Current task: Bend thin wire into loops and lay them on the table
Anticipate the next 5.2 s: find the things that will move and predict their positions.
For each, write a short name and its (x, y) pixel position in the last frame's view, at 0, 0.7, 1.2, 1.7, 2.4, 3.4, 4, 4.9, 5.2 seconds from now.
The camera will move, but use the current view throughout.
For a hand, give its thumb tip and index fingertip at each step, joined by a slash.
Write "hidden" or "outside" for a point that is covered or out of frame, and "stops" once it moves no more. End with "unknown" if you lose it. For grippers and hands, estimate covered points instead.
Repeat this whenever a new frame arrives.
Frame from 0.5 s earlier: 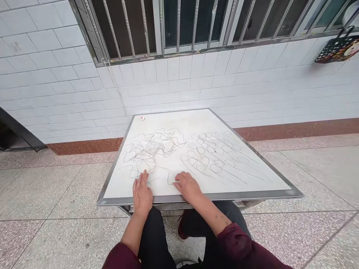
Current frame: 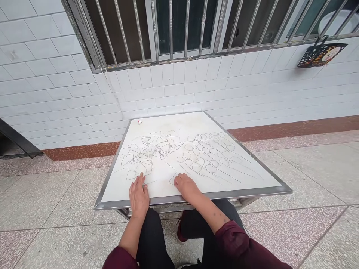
thin metal wire: (172, 178) (172, 183) (173, 196) (176, 203) (173, 207) (173, 213) (176, 213) (170, 222) (173, 224)
left hand: (145, 185)/(143, 173) (161, 185)/(159, 180) (170, 196)/(164, 182) (175, 207)/(167, 190) (155, 200)/(157, 188) (172, 220)/(168, 197) (177, 228)/(163, 195) (165, 222)/(155, 197) (171, 224)/(161, 198)
right hand: (178, 183)/(177, 186) (183, 197)/(177, 197) (181, 212)/(170, 211) (181, 202)/(177, 204) (182, 205)/(179, 210) (177, 214)/(171, 207) (174, 217)/(167, 206) (169, 229)/(166, 234) (166, 234)/(161, 235)

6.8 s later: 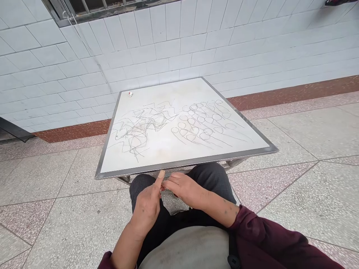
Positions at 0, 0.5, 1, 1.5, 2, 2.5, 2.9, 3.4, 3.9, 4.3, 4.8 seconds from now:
thin metal wire: (163, 187) (163, 187) (165, 190) (164, 192) (166, 197) (167, 199) (167, 199) (158, 186) (159, 187) (160, 183) (159, 183)
left hand: (158, 192)/(162, 173) (161, 191)/(159, 171) (161, 190)/(155, 172) (166, 198)/(164, 177) (170, 205)/(166, 181) (170, 207)/(165, 184) (163, 208)/(164, 183) (160, 205)/(172, 192) (155, 196)/(143, 182) (160, 192)/(146, 177) (157, 191)/(145, 177)
right hand: (167, 188)/(165, 191) (169, 187)/(168, 192) (170, 189)/(171, 195) (174, 192)/(173, 201) (175, 197)/(177, 204) (175, 199)/(174, 206) (171, 201)/(174, 205) (168, 192)/(167, 196) (165, 191)/(166, 192) stops

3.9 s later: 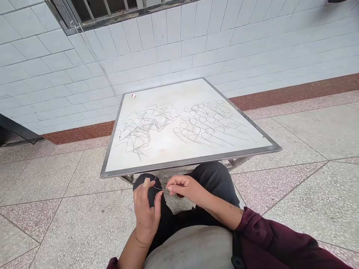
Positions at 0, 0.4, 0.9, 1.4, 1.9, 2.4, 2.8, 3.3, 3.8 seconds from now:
thin metal wire: (162, 185) (162, 181) (162, 181) (162, 184) (162, 188) (161, 190) (165, 192) (166, 196) (167, 197)
left hand: (158, 193)/(146, 179) (162, 189)/(149, 175) (160, 188)/(148, 175) (159, 190)/(150, 177) (163, 193)/(154, 179) (161, 195)/(153, 180) (166, 195)/(160, 180) (169, 196)/(162, 179) (169, 198)/(158, 178)
right hand: (167, 188)/(168, 189) (166, 187)/(168, 189) (165, 187)/(167, 190) (168, 181)/(164, 186) (167, 184)/(162, 182) (169, 184)/(161, 183) (171, 182)/(162, 183) (165, 188)/(160, 193) (162, 189)/(161, 192)

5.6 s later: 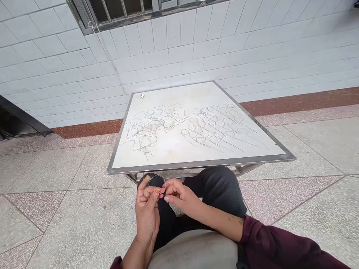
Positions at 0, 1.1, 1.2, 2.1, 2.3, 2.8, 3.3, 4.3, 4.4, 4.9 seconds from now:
thin metal wire: (159, 186) (166, 186) (166, 186) (170, 188) (169, 189) (164, 188) (163, 187) (167, 180) (169, 173) (177, 149)
left hand: (157, 189)/(148, 178) (166, 192)/(158, 177) (163, 191)/(158, 178) (169, 194)/(160, 180) (168, 193)/(158, 180) (161, 193)/(153, 182) (159, 189)/(152, 178) (164, 180)/(159, 169) (166, 172)/(161, 162) (181, 146)/(177, 141)
right hand: (164, 199)/(164, 190) (172, 185)/(174, 188) (172, 187)/(174, 188) (171, 190)/(173, 191) (172, 188)/(173, 190) (171, 192)/(168, 193) (172, 192)/(168, 193) (175, 185)/(174, 183) (178, 186)/(177, 186) (207, 174)/(205, 176)

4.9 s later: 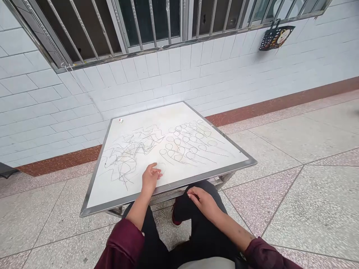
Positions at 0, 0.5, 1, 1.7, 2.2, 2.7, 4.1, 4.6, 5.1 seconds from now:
thin metal wire: (160, 172) (160, 171) (162, 168) (165, 165) (160, 160) stops
left hand: (161, 170)/(158, 164) (158, 166)/(154, 161) (161, 171)/(153, 162) (163, 171)/(163, 164) (136, 202)/(138, 195) (140, 221)/(144, 217) (138, 222)/(142, 216) (139, 222)/(143, 219) (138, 223)/(143, 220)
right hand: (190, 195)/(189, 197) (188, 202)/(186, 204) (188, 204)/(186, 208) (188, 205)/(186, 209) (185, 204)/(183, 207) (168, 206)/(166, 208) (154, 175)/(154, 162) (142, 191)/(139, 187) (133, 185)/(133, 186)

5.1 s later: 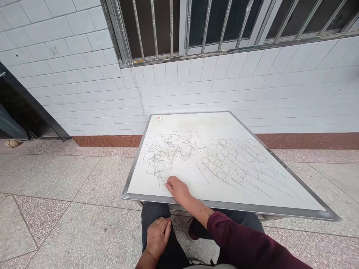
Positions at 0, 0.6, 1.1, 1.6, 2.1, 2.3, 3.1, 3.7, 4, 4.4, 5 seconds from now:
thin metal wire: hidden hidden hidden (162, 179) (151, 166) (166, 176) (199, 185) (188, 210) (192, 208) (190, 218) (194, 215)
left hand: (169, 223)/(173, 221) (169, 223)/(172, 221) (168, 208)/(171, 200) (154, 176)/(157, 174) (145, 159)/(147, 155) (156, 164)/(154, 157) (188, 198)/(192, 188) (189, 206)/(187, 187) (187, 203)/(185, 188) (185, 204)/(186, 194) (189, 211)/(192, 200)
right hand: (168, 184)/(168, 185) (171, 179)/(169, 181) (179, 179)/(176, 178) (179, 181)/(176, 178) (178, 182)/(176, 178) (184, 178)/(180, 177) (202, 188)/(203, 188) (200, 209)/(191, 206) (198, 208)/(192, 209) (201, 210)/(194, 215) (201, 222)/(198, 227)

